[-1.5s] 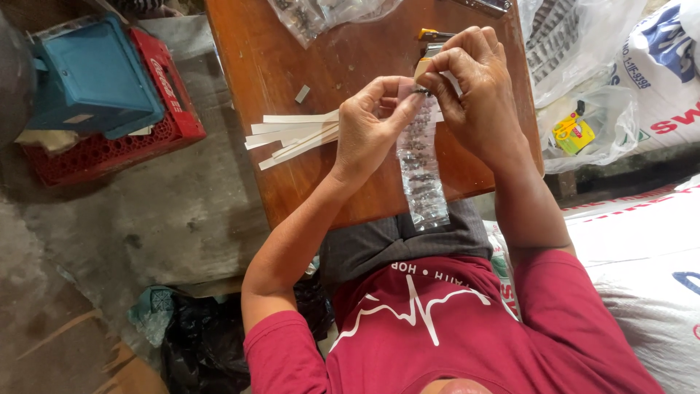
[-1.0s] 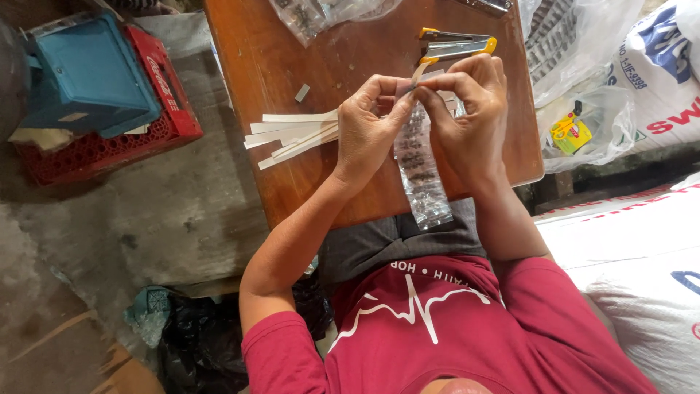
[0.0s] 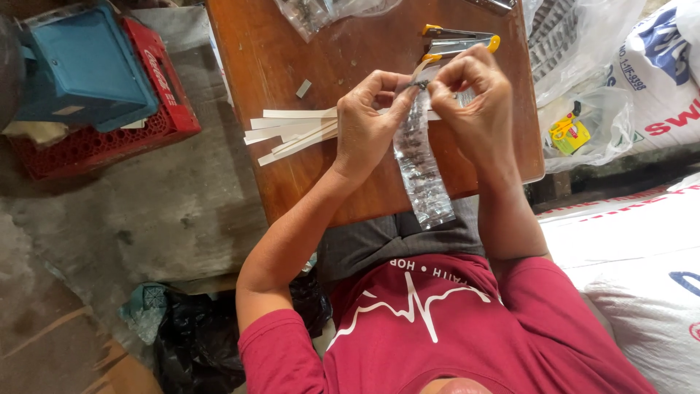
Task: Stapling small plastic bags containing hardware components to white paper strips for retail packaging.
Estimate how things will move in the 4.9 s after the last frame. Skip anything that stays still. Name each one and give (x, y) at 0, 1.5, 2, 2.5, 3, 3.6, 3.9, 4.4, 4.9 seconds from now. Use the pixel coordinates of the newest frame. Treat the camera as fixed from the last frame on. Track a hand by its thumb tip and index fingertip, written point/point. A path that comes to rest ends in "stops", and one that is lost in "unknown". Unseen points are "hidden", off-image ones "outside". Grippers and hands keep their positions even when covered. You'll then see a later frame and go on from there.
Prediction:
paper strip with small plastic packets: (417, 156) (412, 147) (409, 150) (406, 153) (408, 155) (402, 158) stops
yellow stapler: (459, 43) (446, 62) (448, 37) stops
left hand: (416, 90)/(415, 88) (410, 87)/(410, 76) (409, 89)/(406, 87) (407, 89)/(399, 77) (399, 85)/(399, 86) (402, 90)/(398, 85) (393, 92)/(390, 98) (399, 84)/(389, 77) (400, 88)/(397, 88)
right hand: (436, 83)/(440, 94) (428, 93)/(421, 43) (430, 58)/(425, 40) (414, 72)/(422, 76) (410, 78)/(421, 80) (414, 80)/(420, 79) (411, 83)/(411, 87) (413, 77)/(424, 81) (414, 78)/(418, 83)

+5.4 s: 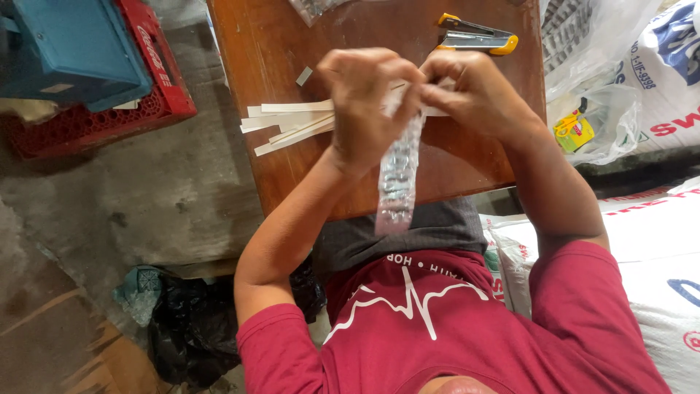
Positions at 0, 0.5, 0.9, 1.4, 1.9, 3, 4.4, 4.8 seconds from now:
paper strip with small plastic packets: (401, 155) (399, 153) (405, 153) (415, 137) (408, 132) (409, 142) (407, 143) (409, 136)
yellow stapler: (477, 36) (477, 36) (477, 36) (471, 32) (467, 30) (444, 63) (455, 57) (455, 22)
left hand: (411, 69)/(410, 80) (208, 103)/(203, 87) (426, 105)/(413, 67) (421, 70)/(418, 59) (406, 70)/(402, 59) (413, 77)/(413, 59) (412, 77)/(411, 62) (403, 69)/(401, 64)
right hand: (416, 89)/(422, 95) (428, 68)/(433, 72) (426, 61)/(439, 68) (422, 38)/(429, 43) (446, 56)/(454, 14) (414, 93)/(409, 52) (434, 92)/(423, 32) (436, 38)/(432, 1)

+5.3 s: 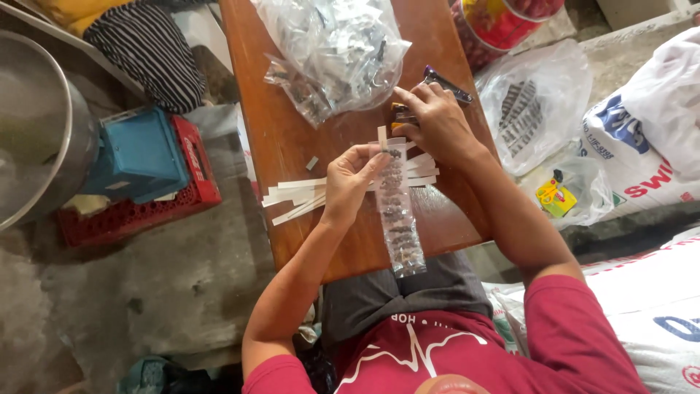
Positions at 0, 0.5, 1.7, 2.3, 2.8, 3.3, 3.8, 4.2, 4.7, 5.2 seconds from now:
paper strip with small plastic packets: (395, 206) (391, 197) (393, 202) (382, 191) (384, 225) stops
left hand: (386, 154)/(384, 147) (375, 148)/(368, 139) (357, 144)/(366, 151) (345, 138)/(348, 140) (318, 243)/(302, 228) (317, 250)/(313, 241) (333, 239)/(325, 232) (348, 235)/(338, 229) (364, 234)/(352, 222) (380, 228)/(371, 220)
right hand: (395, 128)/(394, 92) (378, 183)/(380, 135) (388, 192)/(386, 154) (400, 192)/(390, 160) (429, 189)/(421, 167) (480, 168)/(473, 171) (469, 170)/(471, 169) (470, 171)/(479, 171) stops

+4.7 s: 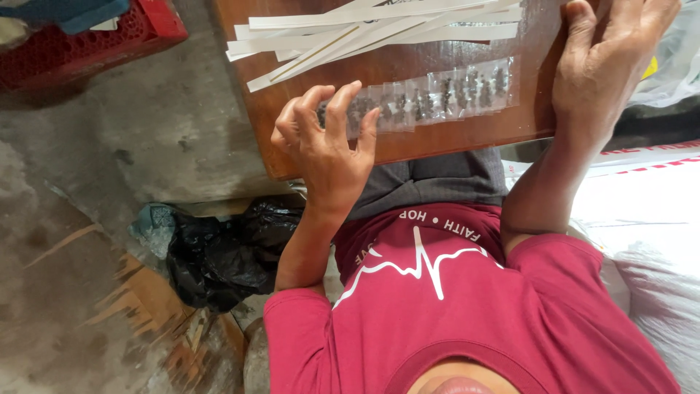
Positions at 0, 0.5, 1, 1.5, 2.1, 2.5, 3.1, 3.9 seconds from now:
paper strip with small plastic packets: (411, 102) (411, 102) (411, 102) (411, 102) (411, 102) (411, 102) (403, 93) outside
left hand: (375, 107)/(358, 88) (400, 100)/(389, 84) (430, 98)/(424, 84) (418, 97)/(447, 96) (418, 92)/(469, 90) (442, 90)/(487, 91) (408, 115)/(372, 67) (415, 140)/(400, 127)
right hand: (576, 4)/outside (573, 2)/outside (574, 1)/outside (571, 3)/outside (570, 1)/outside outside (504, 66)/(494, 49) outside

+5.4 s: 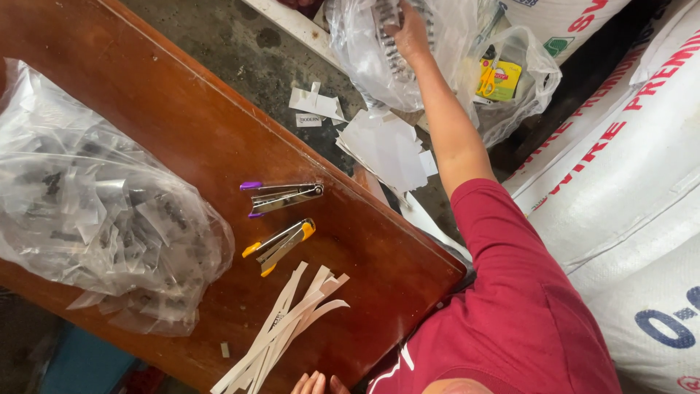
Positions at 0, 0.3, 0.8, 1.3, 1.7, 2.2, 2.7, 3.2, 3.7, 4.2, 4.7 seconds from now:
purple stapler: (281, 196) (281, 196) (281, 196) (281, 196) (281, 196) (281, 196) (281, 196) (277, 207) (259, 312) outside outside
bunch of white paper strips: (279, 328) (279, 328) (279, 328) (279, 328) (306, 324) (323, 311) (315, 319) (321, 319) stops
right hand: (387, 23)/(395, 0) (414, 37)/(413, 32) (407, 83)/(407, 55) (351, 353)/(327, 367) outside outside outside (289, 249)/(294, 240) (261, 360)/(235, 393) outside outside

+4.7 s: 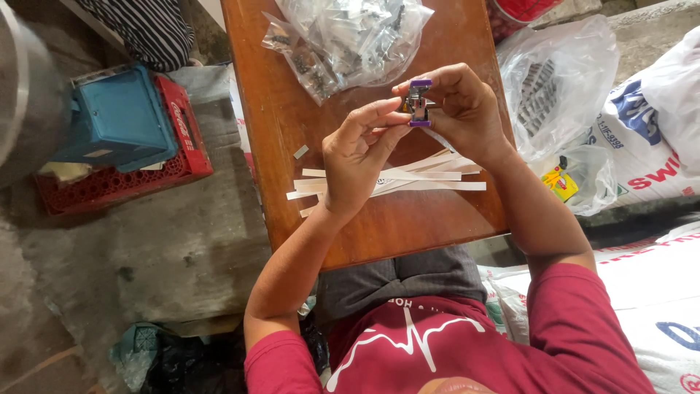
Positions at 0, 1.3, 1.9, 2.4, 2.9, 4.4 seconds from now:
purple stapler: (420, 103) hidden hidden hidden (445, 68) (445, 68)
single white paper strip: hidden hidden (370, 183) (387, 148) (387, 125) (163, 85)
left hand: (406, 131)/(396, 105) (247, 74)/(233, 61) unknown
right hand: (412, 117)/(424, 89) (388, 56)/(383, 39) (362, 191)/(369, 178) (370, 148)/(380, 146) (376, 119)/(390, 124) (298, 18)/(291, 28)

